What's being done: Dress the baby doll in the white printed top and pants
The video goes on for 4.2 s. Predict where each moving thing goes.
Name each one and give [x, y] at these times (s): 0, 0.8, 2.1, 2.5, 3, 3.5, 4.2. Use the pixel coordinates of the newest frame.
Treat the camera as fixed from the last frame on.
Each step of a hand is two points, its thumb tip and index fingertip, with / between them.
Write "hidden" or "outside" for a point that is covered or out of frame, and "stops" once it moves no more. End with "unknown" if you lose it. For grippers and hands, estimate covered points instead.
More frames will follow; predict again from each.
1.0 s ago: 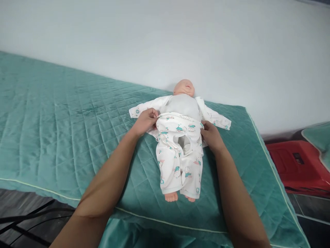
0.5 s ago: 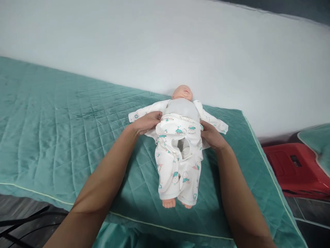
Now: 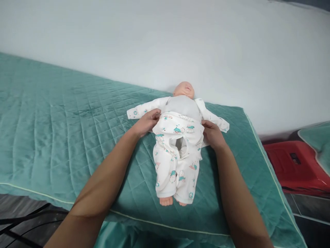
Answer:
white printed pants: [178, 157] [177, 156] [180, 149] [180, 148] [181, 149] [178, 159] [182, 156]
left hand: [163, 124]/[164, 116] [175, 111]/[170, 113] [170, 104]/[168, 105] [160, 116]/[161, 115] [160, 199]/[163, 194] [140, 208]/[142, 209] [181, 207]/[185, 206]
right hand: [198, 127]/[199, 125] [192, 115]/[197, 118] [194, 111]/[197, 111] [197, 121]/[196, 118] [180, 198]/[175, 191] [178, 218]/[171, 219] [203, 211]/[198, 212]

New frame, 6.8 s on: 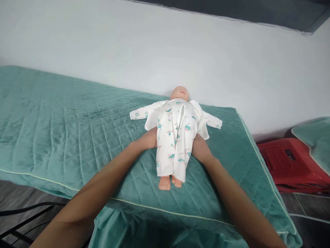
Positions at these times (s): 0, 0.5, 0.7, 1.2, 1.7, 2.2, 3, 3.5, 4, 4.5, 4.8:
white printed top: [176, 117] [178, 117] [177, 119] [175, 122] [177, 121] [176, 119] [177, 126] stops
white printed pants: [175, 139] [179, 140] [172, 161] stops
left hand: [166, 139]/[170, 134] [160, 136]/[159, 139] [155, 140]/[155, 143] [140, 132]/[139, 130] [153, 115]/[152, 118] [172, 133]/[176, 129] [178, 102]/[179, 105] [180, 101]/[180, 101] [182, 103]/[180, 100] [177, 104]/[176, 107] [177, 111]/[175, 113]
right hand: [186, 143]/[181, 141] [187, 144]/[184, 137] [189, 145]/[184, 140] [207, 135]/[207, 136] [205, 132]/[210, 135] [191, 135]/[185, 129] [183, 103]/[184, 106] [182, 101]/[181, 101] [177, 107]/[180, 102] [177, 109]/[183, 108] [179, 112]/[182, 114]

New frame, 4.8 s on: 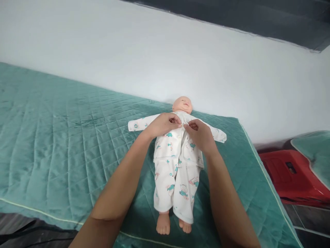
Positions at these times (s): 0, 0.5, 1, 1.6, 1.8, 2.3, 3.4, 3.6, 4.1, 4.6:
left hand: [183, 125]/[181, 126] [187, 125]/[185, 126] [186, 126]/[185, 121] [180, 138]/[180, 140] [180, 140]/[179, 143] [186, 141]/[183, 141] [177, 141]/[181, 139] [173, 132]/[176, 130] [140, 129]/[137, 117] [144, 150]/[148, 140]
right hand: [185, 126]/[187, 128] [187, 124]/[187, 124] [183, 131]/[184, 126] [180, 141]/[187, 144] [185, 141]/[188, 146] [186, 141]/[185, 139] [185, 142]/[184, 138] [194, 138]/[192, 136] [217, 139]/[219, 132] [195, 173]/[194, 162]

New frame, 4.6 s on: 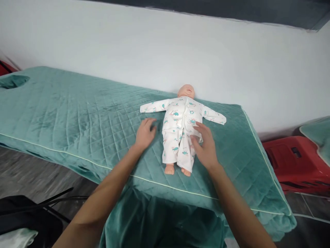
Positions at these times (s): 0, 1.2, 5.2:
left hand: [154, 125]/[156, 118] [165, 134]/[169, 132] [179, 135]/[183, 130]
right hand: [193, 137]/[192, 129] [176, 166]/[173, 167] unknown

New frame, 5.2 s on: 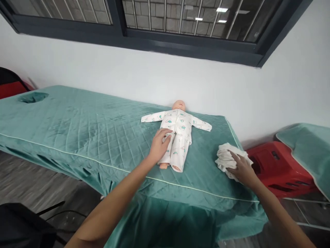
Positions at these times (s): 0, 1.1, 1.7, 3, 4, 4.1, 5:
white printed top: [177, 123] [175, 128] [175, 127] [174, 124] [176, 121] [175, 122] [170, 126]
left hand: [170, 136]/[173, 133] [175, 112]/[179, 111] [175, 112]/[179, 113] [174, 124]/[176, 125] [153, 113]/[153, 114] [147, 113]/[146, 113] [157, 113]/[158, 116]

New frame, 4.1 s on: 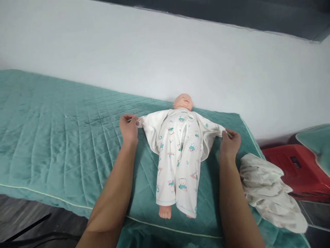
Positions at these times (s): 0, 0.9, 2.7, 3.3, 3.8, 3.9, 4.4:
baby doll: [181, 137] [181, 138] [176, 138] [172, 134] [170, 135] [171, 137] [177, 140]
white printed top: [181, 128] [175, 132] [196, 135] [197, 134] [199, 133] [181, 133] [181, 133]
left hand: [139, 114]/[138, 115] [154, 113]/[156, 115] [200, 125]/[203, 121] [188, 116]/[191, 115] [190, 115]/[193, 112] [193, 118]/[195, 115] [185, 119]/[183, 115]
right hand: [222, 130]/[226, 130] [161, 123]/[161, 118] [214, 121]/[211, 122] [213, 120]/[211, 121] [216, 119]/[216, 116] [223, 119]/[223, 113] [190, 121]/[190, 115]

